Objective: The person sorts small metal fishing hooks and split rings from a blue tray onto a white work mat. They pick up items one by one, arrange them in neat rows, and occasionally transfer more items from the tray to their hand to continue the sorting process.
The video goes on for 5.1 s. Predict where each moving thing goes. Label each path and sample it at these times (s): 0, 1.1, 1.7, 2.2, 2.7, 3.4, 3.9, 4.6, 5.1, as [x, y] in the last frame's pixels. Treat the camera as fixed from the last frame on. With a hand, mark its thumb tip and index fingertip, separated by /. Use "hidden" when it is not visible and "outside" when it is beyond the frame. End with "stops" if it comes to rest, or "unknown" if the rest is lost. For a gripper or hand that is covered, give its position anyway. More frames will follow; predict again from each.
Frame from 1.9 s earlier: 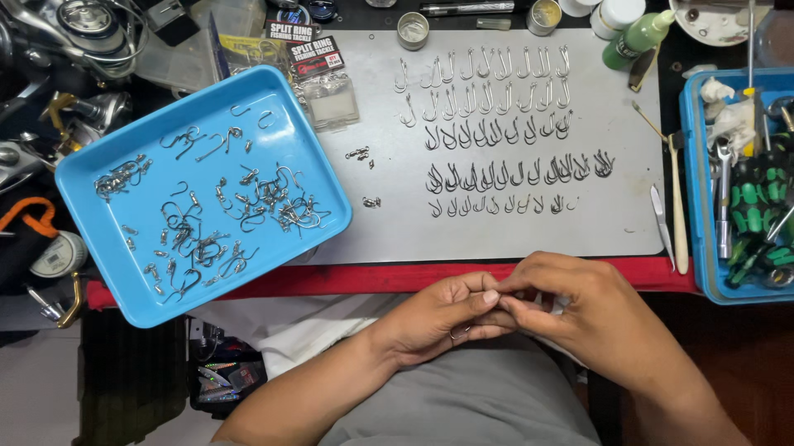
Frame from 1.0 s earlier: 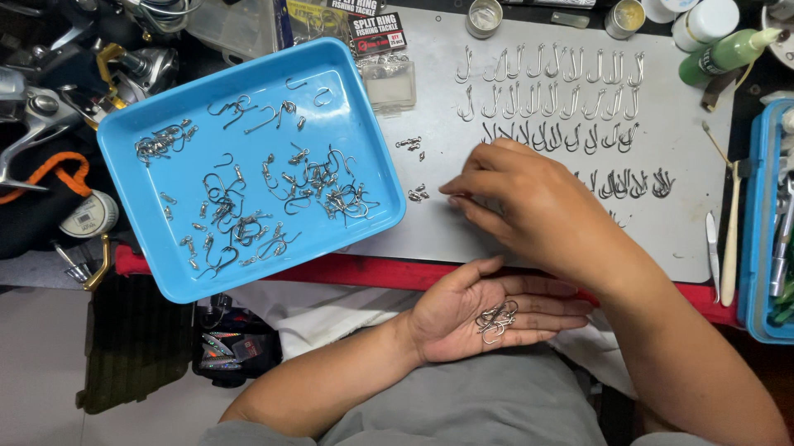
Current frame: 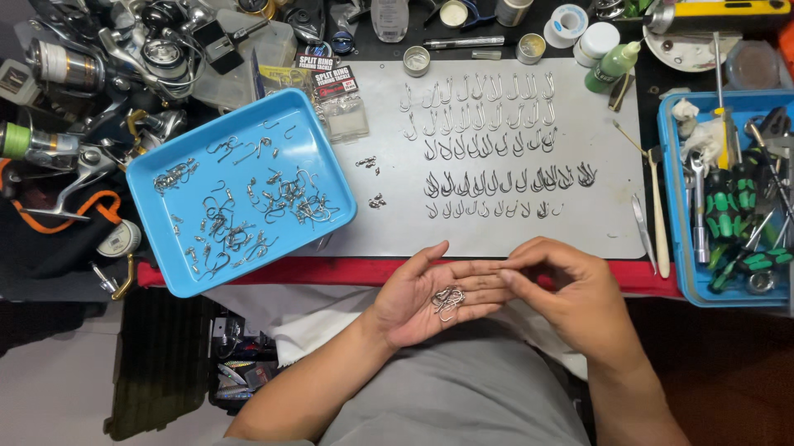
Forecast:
handful of fishing hooks: [447, 301] [407, 259] [420, 263] [420, 254] stops
left hand: [444, 242]/[507, 268] [384, 225]/[431, 223] [404, 223]/[456, 224] [390, 206]/[454, 196] [399, 204]/[468, 205] [404, 200]/[464, 204] [398, 201]/[461, 203] stops
right hand: [503, 274]/[506, 270] [545, 199]/[545, 190] [577, 224]/[580, 220] [447, 278]/[446, 268] [440, 259]/[434, 258] [446, 259]/[445, 251] [447, 261]/[443, 245] [516, 192]/[519, 187] [446, 262]/[441, 247]

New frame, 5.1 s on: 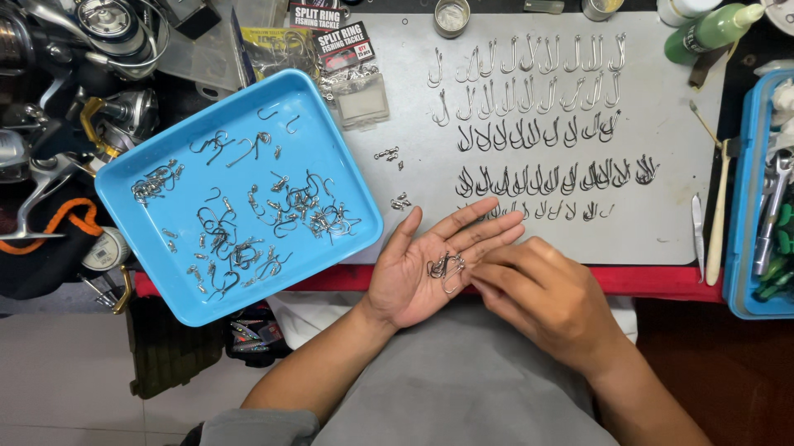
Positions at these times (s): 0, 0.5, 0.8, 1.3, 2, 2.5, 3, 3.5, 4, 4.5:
large silver fishing hook: [452, 289] [454, 291] [474, 295] [642, 163] [629, 88] [617, 92] stops
left hand: [420, 207]/[494, 202] [421, 210]/[500, 210] [420, 207]/[499, 207] [423, 209]/[501, 212] [424, 210]/[501, 212] [423, 208]/[501, 211] [424, 213]/[499, 216] [427, 217]/[502, 222] stops
right hand: [478, 286]/[473, 268] [476, 291]/[475, 283] [485, 294]/[497, 293] [662, 154]/[668, 146] [645, 69]/[635, 71] [642, 82]/[636, 70] [470, 291]/[470, 280] [468, 288]/[469, 273] [458, 294]/[470, 280] [469, 300]/[474, 294]

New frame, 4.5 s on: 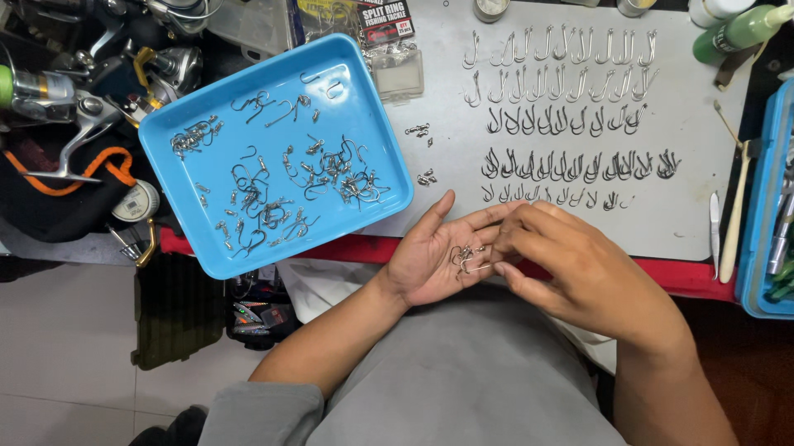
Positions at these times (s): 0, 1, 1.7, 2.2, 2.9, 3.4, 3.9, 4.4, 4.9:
handful of fishing hooks: [468, 260] [445, 263] [447, 254] [444, 250] [503, 340] [482, 289] [463, 272] [478, 265] [478, 263]
silver fishing hook: hidden [448, 259] [490, 41] [484, 36] [470, 63] stops
dark fishing hook: hidden hidden hidden hidden hidden [536, 317] [658, 178] [672, 145] hidden
left hand: [456, 191]/[523, 206] [453, 186]/[517, 212] [435, 189]/[512, 194] [438, 183]/[515, 188] [505, 273]/[602, 279] [496, 237]/[556, 242] [480, 223]/[539, 231] [492, 213]/[560, 218] [492, 207]/[565, 221]
right hand: [496, 268]/[500, 264] [469, 272]/[466, 268] [518, 52]/[518, 49] [515, 33]/[516, 29] [552, 393]/[545, 375] [538, 330]/[547, 320] [669, 182]/[659, 176] [678, 145]/[685, 137] [628, 231]/[626, 211]

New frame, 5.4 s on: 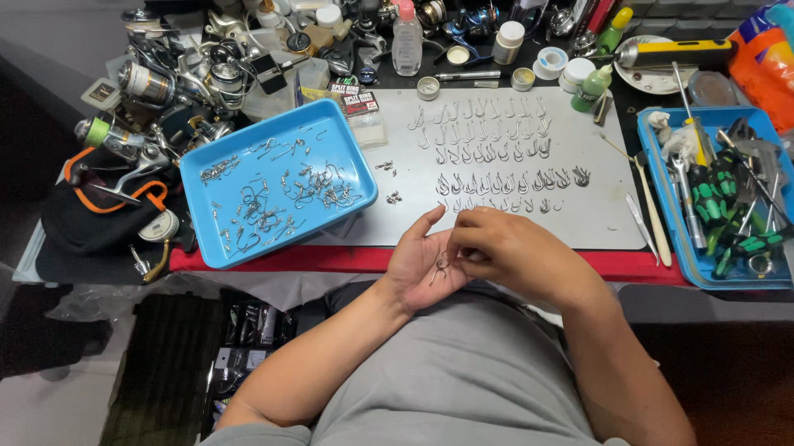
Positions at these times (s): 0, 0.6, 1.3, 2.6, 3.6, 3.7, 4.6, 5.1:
small dark fishing hook: hidden hidden hidden hidden hidden [449, 255] [567, 191] [557, 200]
left hand: [441, 204]/[478, 226] [442, 207]/[476, 225] [443, 210]/[504, 221] [442, 209]/[503, 220] [440, 209]/[473, 226] [439, 207]/[473, 226] [441, 208]/[502, 220] [439, 207]/[500, 216]
right hand: [465, 268]/[466, 260] [461, 267]/[459, 256] [567, 181]/[555, 174] [533, 190]/[536, 181] [453, 260]/[456, 253] [456, 257]/[461, 252] [573, 197]/[569, 193] [562, 205]/[563, 205]

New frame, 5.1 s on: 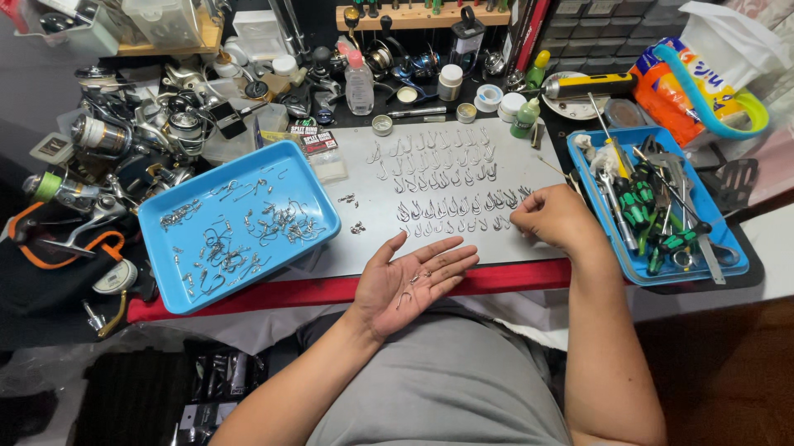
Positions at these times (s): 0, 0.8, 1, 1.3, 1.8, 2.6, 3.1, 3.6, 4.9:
left hand: [402, 235]/[459, 239] [402, 235]/[460, 239] [402, 235]/[460, 239] [402, 236]/[459, 240] [403, 235]/[459, 238] [400, 237]/[457, 240] [394, 233]/[450, 238] [392, 233]/[436, 241] [393, 232]/[423, 245]
right hand: [514, 224]/[515, 224] [511, 218]/[511, 219] [510, 216]/[512, 216] [523, 215]/[526, 211] [512, 231]/[506, 219] [518, 232]/[511, 226] [442, 270]/[444, 265] [420, 288]/[431, 277] [413, 283]/[416, 266]

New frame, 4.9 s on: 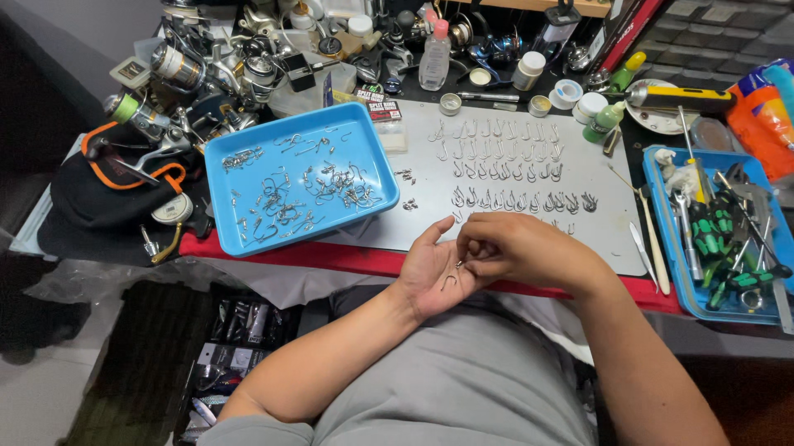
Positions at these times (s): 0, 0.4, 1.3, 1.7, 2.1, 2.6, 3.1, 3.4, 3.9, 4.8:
blue plastic hook tray: [301, 178] [301, 178] [301, 178] [301, 178] [301, 178] [301, 178] [301, 178] [301, 178] [286, 177] [283, 178]
small metal swivel: [460, 263] [442, 203] hidden hidden hidden hidden hidden hidden hidden hidden
dark fishing hook: hidden hidden hidden [463, 290] [577, 204] [596, 201] hidden hidden hidden hidden
pile of loose hooks and swivels: [310, 195] [310, 195] [310, 195] [310, 195] [310, 195] [310, 195] [310, 195] [310, 195] [310, 195] [327, 207]
left hand: [449, 216]/[480, 235] [455, 217]/[504, 230] [457, 207]/[498, 238] [467, 216]/[511, 239] [483, 239]/[487, 267] [486, 242]/[495, 236] [449, 242]/[476, 254] [332, 239]/[384, 252] [277, 236]/[299, 237] [277, 249]/[294, 229]
right hand: [468, 271]/[474, 255] [447, 210]/[453, 204] [469, 293]/[462, 282] [467, 296]/[472, 289] [578, 215]/[585, 196] [599, 206]/[600, 199] [588, 193]/[587, 199] [455, 209]/[457, 202] [266, 160]/[244, 152] [337, 170]/[313, 156]

